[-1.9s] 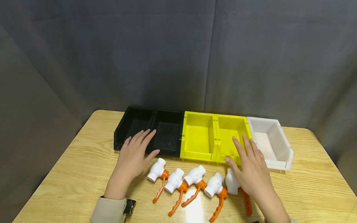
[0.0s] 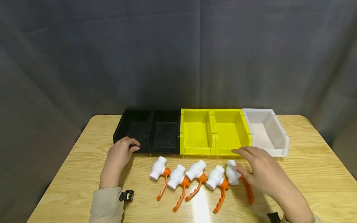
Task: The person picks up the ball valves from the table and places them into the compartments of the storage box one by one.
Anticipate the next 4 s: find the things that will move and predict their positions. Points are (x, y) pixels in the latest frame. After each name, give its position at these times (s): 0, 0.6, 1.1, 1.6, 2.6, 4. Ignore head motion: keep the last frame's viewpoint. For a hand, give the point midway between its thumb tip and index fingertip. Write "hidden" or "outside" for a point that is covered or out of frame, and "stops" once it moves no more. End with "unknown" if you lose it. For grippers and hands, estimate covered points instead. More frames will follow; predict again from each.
white ball valve with orange handle: (236, 175) (236, 175) (235, 177) (234, 177) (254, 166) (269, 130)
right hand: (230, 158) (226, 169) (226, 171) (225, 174) (243, 166) (257, 130)

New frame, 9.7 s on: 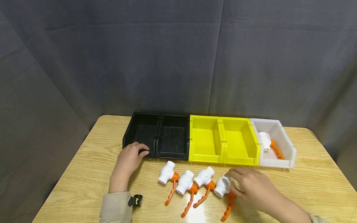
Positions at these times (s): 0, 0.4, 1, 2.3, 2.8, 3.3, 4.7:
white ball valve with orange handle: (225, 189) (225, 190) (224, 191) (224, 190) (227, 188) (233, 185) (249, 160)
right hand: (224, 177) (220, 181) (214, 184) (215, 184) (219, 181) (224, 178) (238, 157)

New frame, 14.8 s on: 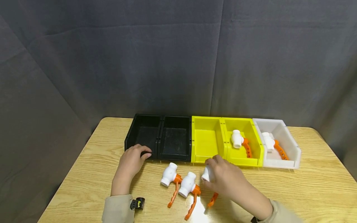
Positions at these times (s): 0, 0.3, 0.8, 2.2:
white ball valve with orange handle: (210, 177) (210, 172) (213, 163) hidden
right hand: (204, 170) (204, 165) (206, 156) unknown

